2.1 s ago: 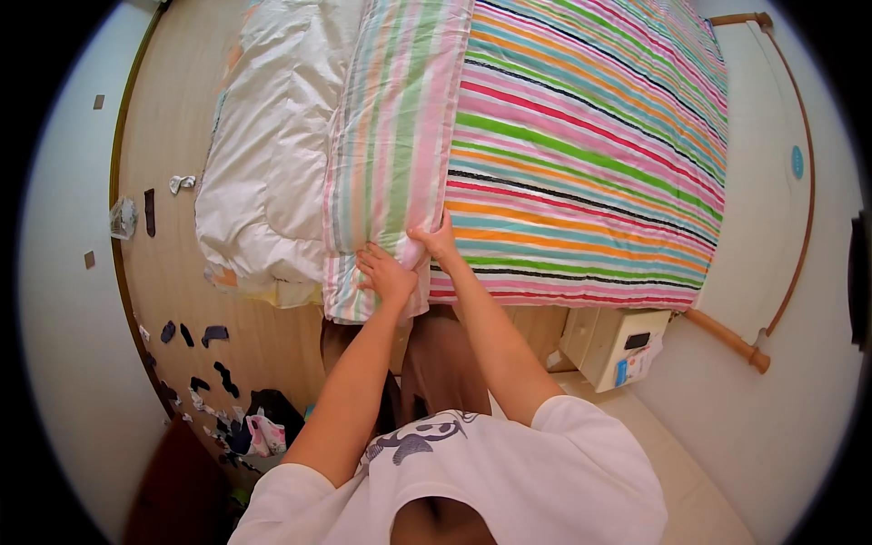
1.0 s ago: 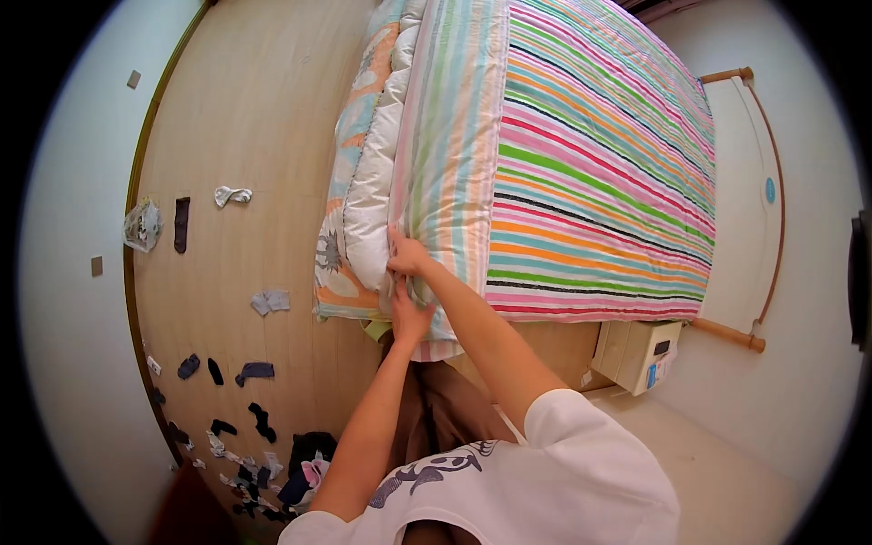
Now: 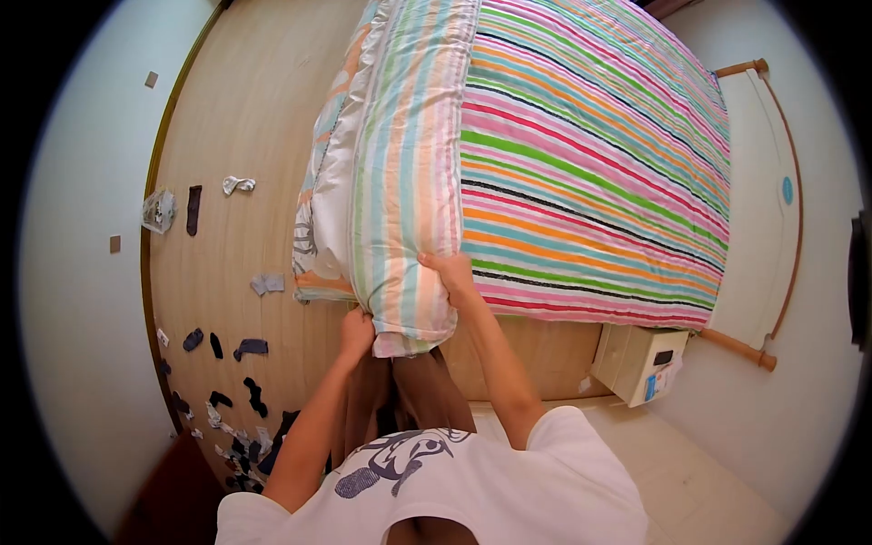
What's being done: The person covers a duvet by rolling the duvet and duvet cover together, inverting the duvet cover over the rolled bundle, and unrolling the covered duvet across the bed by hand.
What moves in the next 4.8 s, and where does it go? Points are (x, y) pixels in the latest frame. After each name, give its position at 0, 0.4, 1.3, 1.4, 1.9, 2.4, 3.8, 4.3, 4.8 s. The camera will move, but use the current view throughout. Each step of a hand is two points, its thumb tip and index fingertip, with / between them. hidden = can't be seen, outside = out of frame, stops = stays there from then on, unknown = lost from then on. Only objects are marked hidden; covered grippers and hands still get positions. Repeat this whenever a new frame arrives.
striped and cartoon-print duvet cover: (409, 163) (450, 181) (448, 216) (443, 205) (417, 148) (416, 120) (473, 93) (466, 51) (453, 16)
white duvet: (337, 191) (389, 198) (384, 193) (384, 193) (384, 193) (384, 193) hidden hidden hidden
left hand: (367, 316)/(370, 316) (414, 324)/(412, 324) (386, 269)/(383, 270) (386, 275)/(382, 275) (243, 290)/(249, 286) (216, 232)/(225, 231) (509, 51)/(507, 48) (460, 46)/(464, 51) outside
right hand: (420, 257)/(427, 250) (482, 268)/(494, 266) (378, 300)/(395, 266) (373, 286)/(388, 260) (392, 287)/(393, 285) (413, 276)/(417, 273) (546, 231)/(567, 262) (445, 88)/(485, 95) (446, 91)/(486, 94)

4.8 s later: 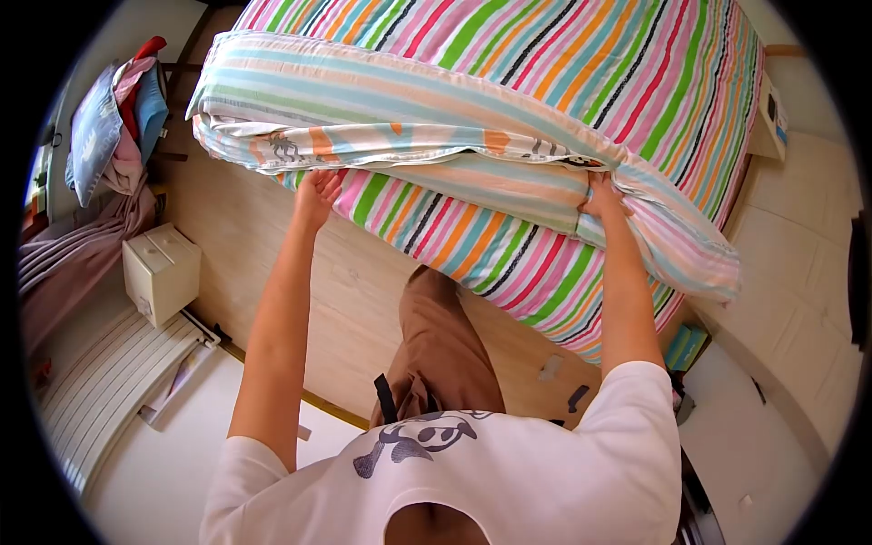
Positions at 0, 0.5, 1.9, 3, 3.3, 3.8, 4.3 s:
striped and cartoon-print duvet cover: (456, 143) (406, 117) (292, 76) (286, 67) (276, 65) (294, 78) (336, 104)
left hand: (314, 167)/(325, 169) (238, 124)/(247, 118) (200, 96)/(207, 91) (200, 77)/(201, 71) (217, 77)/(215, 77) (214, 66)/(213, 64) (159, 161)/(152, 157)
right hand: (578, 211)/(589, 164) (582, 202)/(593, 173) (384, 75)/(387, 74) (388, 75)/(390, 74) unknown

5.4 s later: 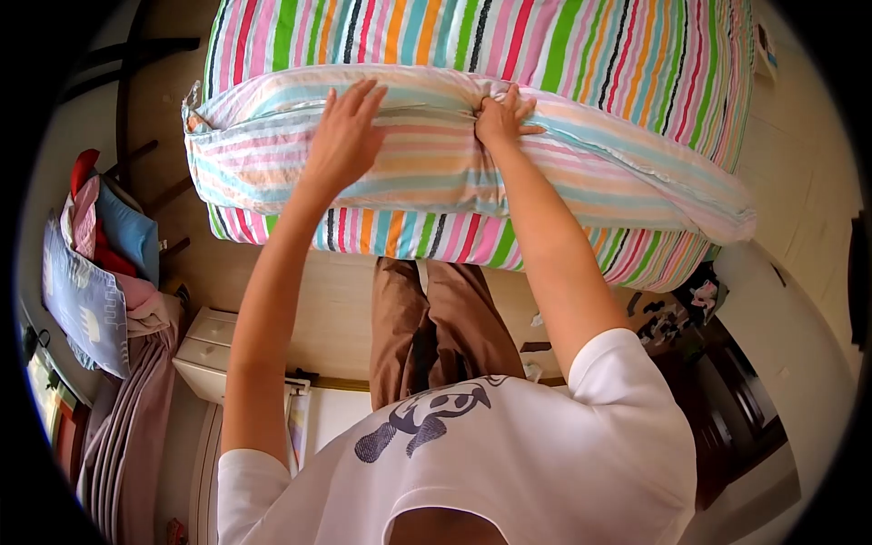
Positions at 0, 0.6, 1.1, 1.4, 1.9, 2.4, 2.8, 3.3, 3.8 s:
striped and cartoon-print duvet cover: (456, 147) (536, 162) (502, 163) (482, 156) (430, 147) (437, 142) (452, 143) (450, 138) (473, 280)
left hand: (377, 126)/(383, 85) (416, 225)/(427, 221) (402, 243)/(403, 217) (369, 231)/(378, 201) (312, 233)/(310, 203) (297, 133)/(296, 92) (304, 139)/(307, 92) (273, 204)/(266, 152) (316, 389)/(313, 367)
right hand: (483, 110)/(480, 109) (527, 98)/(530, 104) (492, 104)/(503, 94) (384, 214)/(373, 193) (387, 161)/(380, 138) (395, 158)/(374, 130) (375, 148)/(347, 124) (386, 133)/(378, 128) (500, 207)/(471, 196)

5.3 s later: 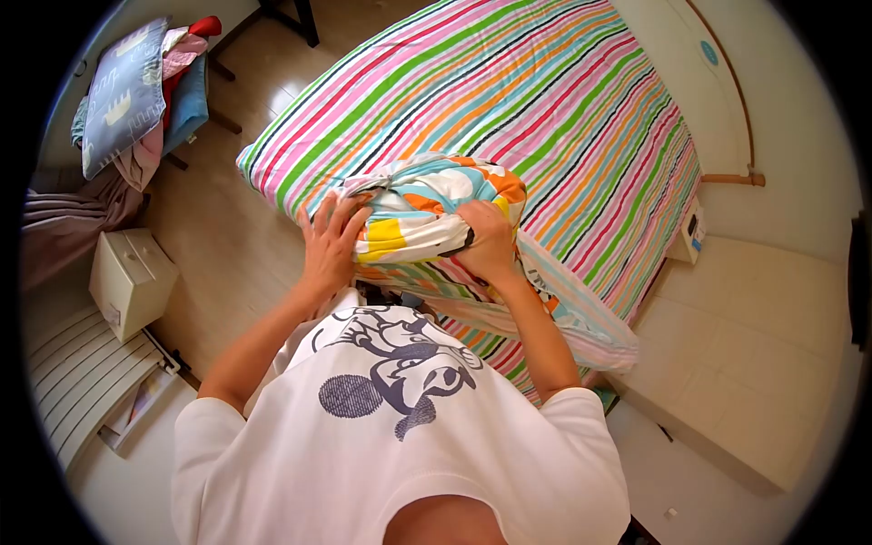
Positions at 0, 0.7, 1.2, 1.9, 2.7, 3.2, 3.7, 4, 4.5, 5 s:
striped and cartoon-print duvet cover: (456, 225) (464, 250) (451, 255) (416, 242) (438, 241) (453, 234) (461, 261) (462, 276) (495, 268) (487, 276)
left hand: (352, 246)/(366, 215) (397, 162)/(396, 169) (382, 235)/(374, 217) (283, 199)/(283, 180) (301, 177)/(311, 164) (349, 116)/(358, 101) (475, 286)/(491, 277) (492, 277)/(502, 269) (548, 253)/(557, 249) (480, 292)/(492, 288)
right hand: (450, 235)/(458, 220) (507, 273)/(520, 262) (481, 263)/(496, 263) (433, 256)/(443, 244) (345, 180)/(349, 154) (424, 260)/(433, 251) (507, 299)/(510, 293) (512, 334)/(517, 325) (556, 338)/(559, 332) (537, 351)/(547, 344)

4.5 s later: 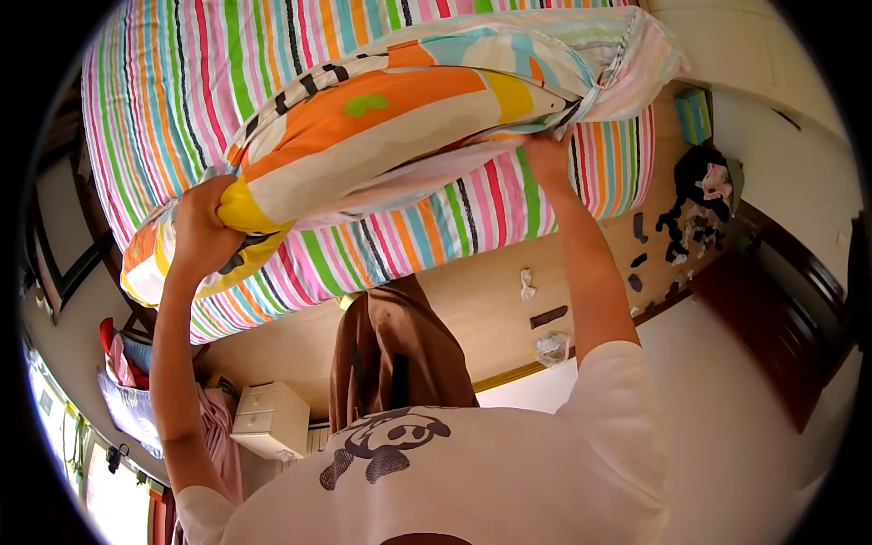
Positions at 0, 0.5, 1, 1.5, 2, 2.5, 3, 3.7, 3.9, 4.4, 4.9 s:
striped and cartoon-print duvet cover: (395, 129) (394, 150) (408, 119) (408, 119) (450, 107) (473, 92) (456, 115) (468, 94) (458, 82) (429, 90) (451, 99)
left hand: (240, 218)/(244, 186) (325, 269)/(328, 248) (405, 328)/(394, 307) (482, 283)/(473, 263) (519, 100)/(518, 104) (528, 59)/(513, 59) (555, 130)/(544, 126) (577, 61)/(590, 46) (573, 71)/(599, 43) (543, 71)/(545, 52) (599, 105)/(603, 78)
right hand: (531, 141)/(529, 127) (524, 184)/(528, 160) (573, 249)/(584, 225) (516, 171)/(501, 158) (592, 75)/(588, 40) (640, 95)/(655, 67) (620, 87)/(621, 68) (625, 68)/(618, 54) (611, 30)/(621, 18) (592, 37)/(596, 17) (596, 80)/(588, 42)

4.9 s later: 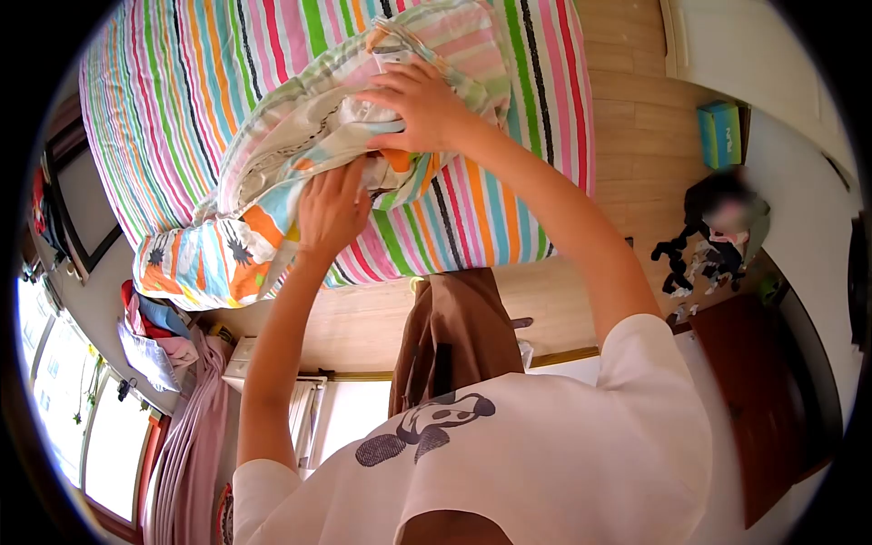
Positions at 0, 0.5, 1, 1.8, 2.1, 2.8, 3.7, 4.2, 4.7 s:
striped and cartoon-print duvet cover: (327, 143) (344, 138) (370, 135) (291, 175) (225, 238) (255, 270) (247, 283) (295, 242) (334, 194)
left hand: (362, 188)/(362, 152) (360, 80)/(364, 48) (406, 69)/(423, 30) (221, 314)/(218, 259) (203, 384)/(186, 347) (230, 379)/(212, 356) (246, 445)/(239, 413) (376, 435)/(389, 405) (365, 288)/(359, 264)
right hand: (373, 147)/(360, 94) (435, 135)/(460, 117) (451, 138)/(481, 115) (334, 275)/(323, 252) (234, 383)/(233, 382) (255, 423)/(238, 399) (108, 435)/(96, 438) (161, 446)/(149, 426) (488, 87)/(487, 70)

